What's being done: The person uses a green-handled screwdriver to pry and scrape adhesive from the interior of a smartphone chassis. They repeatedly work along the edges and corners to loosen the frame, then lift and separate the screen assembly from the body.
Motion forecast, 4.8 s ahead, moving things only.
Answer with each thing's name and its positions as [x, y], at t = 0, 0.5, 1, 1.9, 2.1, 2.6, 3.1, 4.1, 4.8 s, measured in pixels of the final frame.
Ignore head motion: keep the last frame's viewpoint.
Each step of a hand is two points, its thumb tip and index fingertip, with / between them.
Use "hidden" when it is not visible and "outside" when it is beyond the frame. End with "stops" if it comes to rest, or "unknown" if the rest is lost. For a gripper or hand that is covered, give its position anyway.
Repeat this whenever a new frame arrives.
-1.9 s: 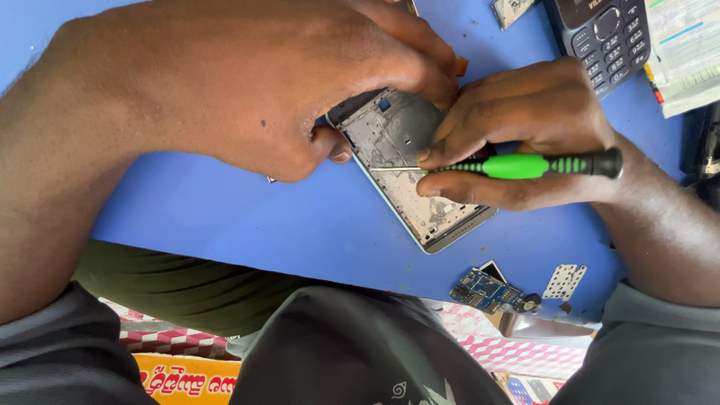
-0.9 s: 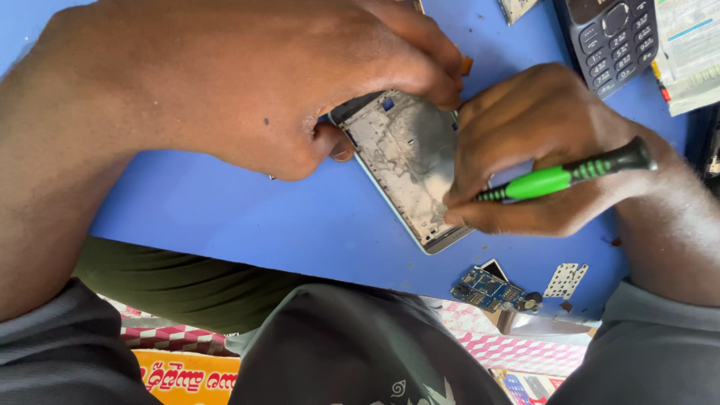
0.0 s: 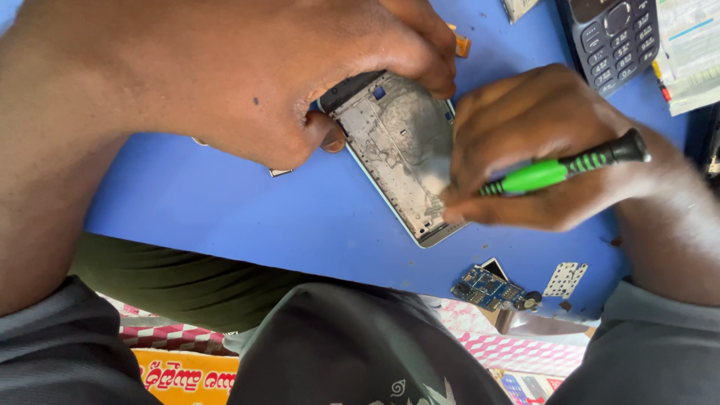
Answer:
smartphone chassis: [404, 156] [402, 153] [402, 152] [401, 151] [401, 150] [400, 149] [398, 147] [396, 145] [395, 142]
left hand: [331, 139]/[426, 89] [335, 135]/[426, 85] [339, 132]/[431, 78] [335, 134]/[426, 73] [329, 132]/[418, 72] [324, 136]/[414, 77] [323, 137]/[415, 75] [329, 130]/[417, 70] [314, 122]/[406, 66]
right hand: [456, 224]/[461, 204] [455, 234]/[460, 209] [456, 231]/[465, 207] [451, 223]/[470, 204] [444, 213]/[470, 188] [445, 213]/[473, 190] [453, 232]/[468, 211] [453, 235]/[468, 211] [441, 209]/[465, 189]

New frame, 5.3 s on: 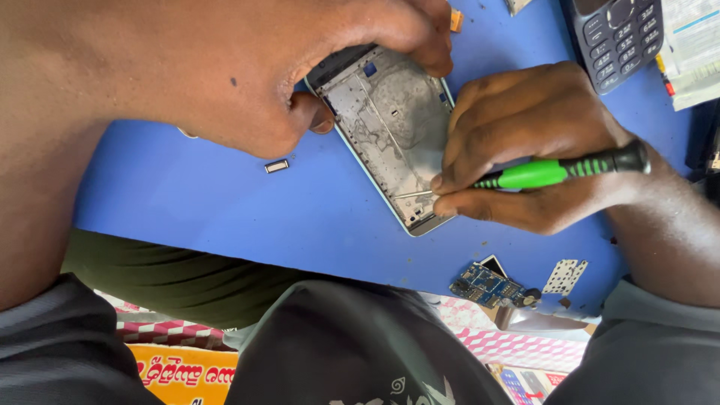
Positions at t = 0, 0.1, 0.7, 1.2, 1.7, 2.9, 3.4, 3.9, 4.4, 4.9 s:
left hand: [317, 117]/[405, 59] [318, 117]/[410, 65] [328, 114]/[408, 53] [327, 111]/[407, 54] [321, 115]/[412, 63] [370, 174]/[428, 96] [371, 169]/[438, 79] [355, 153]/[417, 91] [361, 153]/[420, 91] [360, 146]/[424, 79]
right hand: [439, 211]/[466, 186] [444, 233]/[460, 205] [442, 215]/[461, 190] [442, 210]/[464, 188] [448, 231]/[463, 213] [441, 216]/[461, 193] [437, 211]/[451, 192] [436, 212]/[438, 183] stops

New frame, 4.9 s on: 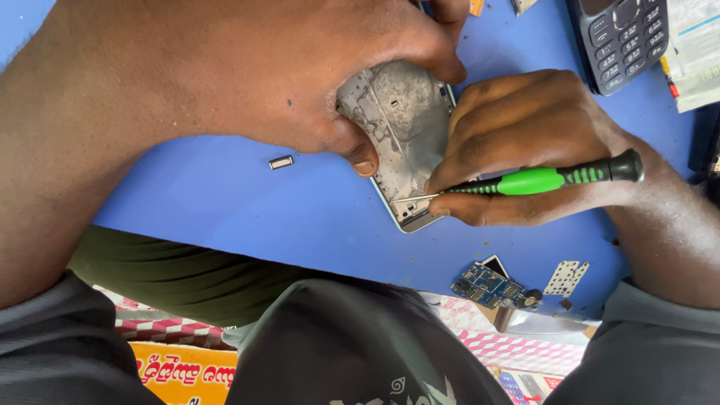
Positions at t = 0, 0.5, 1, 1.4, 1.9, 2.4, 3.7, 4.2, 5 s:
left hand: [363, 145]/[429, 79] [368, 163]/[423, 99] [368, 152]/[432, 86] [370, 161]/[417, 105] [374, 173]/[446, 96] [357, 157]/[421, 90] [371, 170]/[428, 100] [362, 160]/[421, 95] [366, 167]/[426, 91]
right hand: [437, 209]/[441, 186] [435, 218]/[440, 198] [437, 211]/[442, 190] [437, 205]/[446, 190] [444, 221]/[454, 207] [433, 208]/[446, 193] [444, 220]/[449, 206] [438, 205]/[450, 193] [437, 191]/[445, 178]

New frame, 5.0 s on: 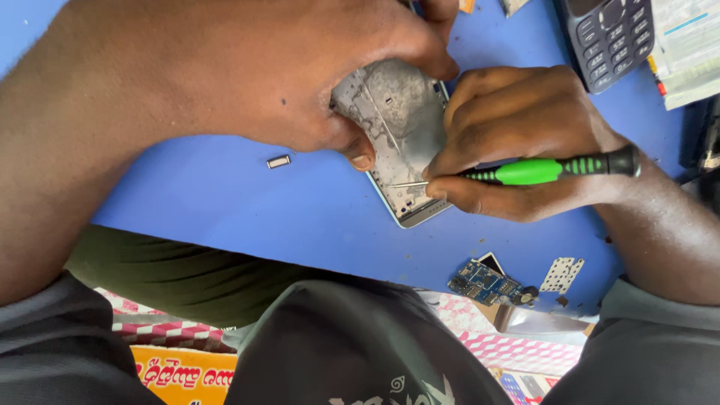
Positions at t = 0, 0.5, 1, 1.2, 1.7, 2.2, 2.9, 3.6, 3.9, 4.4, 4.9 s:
green and black screwdriver: [521, 172] [517, 179] [518, 177] [516, 181] [520, 174] [521, 177] [517, 181] [512, 165] [508, 161] [502, 190] [507, 175]
smartphone chassis: [393, 127] [393, 125] [393, 122] [391, 122] [392, 121] [392, 123] [391, 124] [391, 124] [392, 125] [402, 148] [408, 159]
left hand: [363, 168]/[422, 91] [360, 154]/[423, 83] [353, 143]/[416, 69] [366, 151]/[428, 65] [362, 158]/[426, 69] [361, 164]/[425, 68] [364, 155]/[425, 70] [355, 153]/[412, 83] [359, 161]/[425, 81] [352, 165]/[447, 76] [364, 148]/[502, 44]
right hand: [434, 190]/[442, 178] [434, 208]/[446, 191] [433, 207]/[447, 193] [433, 212]/[445, 195] [436, 198]/[445, 181] [437, 199]/[447, 185] [437, 211]/[450, 196] [425, 178]/[437, 161] [427, 167]/[436, 145] [418, 203]/[427, 180] [426, 199]/[428, 177]

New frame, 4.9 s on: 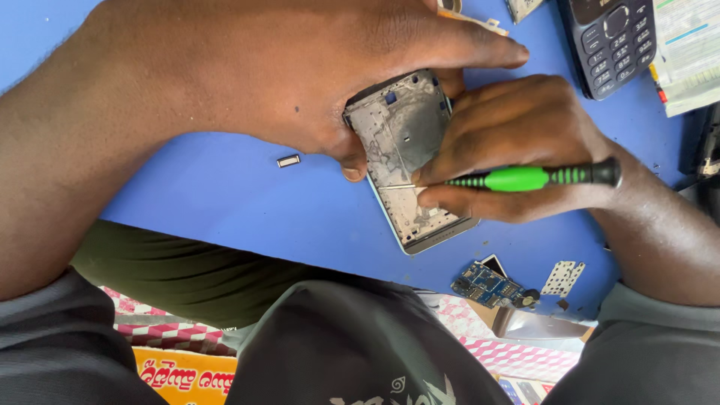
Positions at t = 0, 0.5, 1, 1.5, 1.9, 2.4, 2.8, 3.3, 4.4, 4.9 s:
green and black screwdriver: [509, 179] [502, 182] [506, 184] [507, 175] [512, 187] [505, 182] [492, 164] [496, 180] [488, 194] [489, 188]
smartphone chassis: [411, 161] [410, 162] [412, 165] [415, 170] [414, 169] [410, 164] [414, 168] [421, 179] [433, 150] [434, 144]
left hand: [366, 149]/[506, 49] [348, 159]/[504, 48] [351, 162]/[502, 59] [359, 171]/[522, 69] [357, 171]/[517, 66] [357, 165]/[529, 40] [353, 184]/[530, 44] [360, 181]/[529, 54] [382, 185]/[558, 45] [387, 171]/[525, 51]
right hand: [427, 202]/[430, 179] [420, 194]/[437, 174] [425, 199]/[442, 179] [431, 188]/[449, 166] [423, 219]/[434, 203] [422, 197]/[430, 177] [420, 164]/[430, 134] [411, 187]/[427, 166] [427, 156]/[446, 149] [411, 160]/[428, 150]

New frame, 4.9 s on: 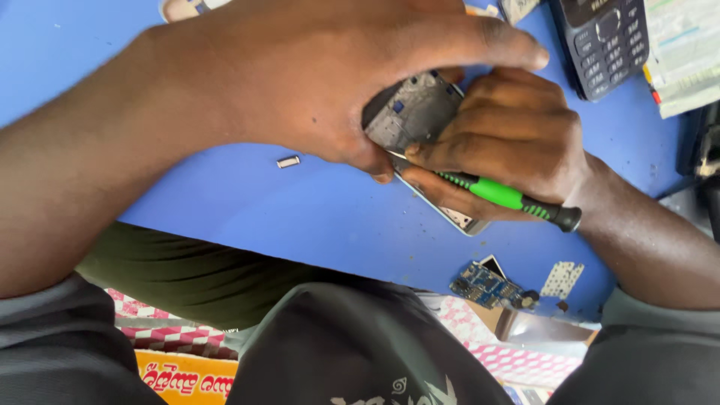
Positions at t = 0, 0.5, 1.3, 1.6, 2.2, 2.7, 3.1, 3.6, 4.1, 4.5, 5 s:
green and black screwdriver: [488, 191] [491, 198] [684, 29] [693, 36] [662, 39] [663, 77] [637, 120] [592, 131] [595, 119] [567, 148] [532, 174]
smartphone chassis: [434, 147] [435, 150] [490, 113] [453, 170] [448, 131] [425, 132] [420, 134] [439, 123] [439, 122] [441, 122] [444, 119]
left hand: [388, 175]/[521, 57] [378, 179]/[521, 51] [384, 95]/[494, 18] [407, 164]/[406, 149] [420, 108]/[350, 92] [368, 126]/[328, 107] [388, 112]/[425, 78] [380, 128]/[409, 86] [391, 128]/[393, 87] [388, 127]/[404, 91] [401, 135]/[407, 94]
right hand: [412, 164]/[428, 154] [429, 158]/[450, 163] [631, 44]/[611, 40] [634, 46]/[610, 39] [628, 56]/[599, 40] [624, 62]/[593, 40] [508, 107]/[529, 78] [508, 106]/[505, 86] [506, 92]/[511, 80] [495, 97]/[496, 90] [474, 120]/[458, 91]

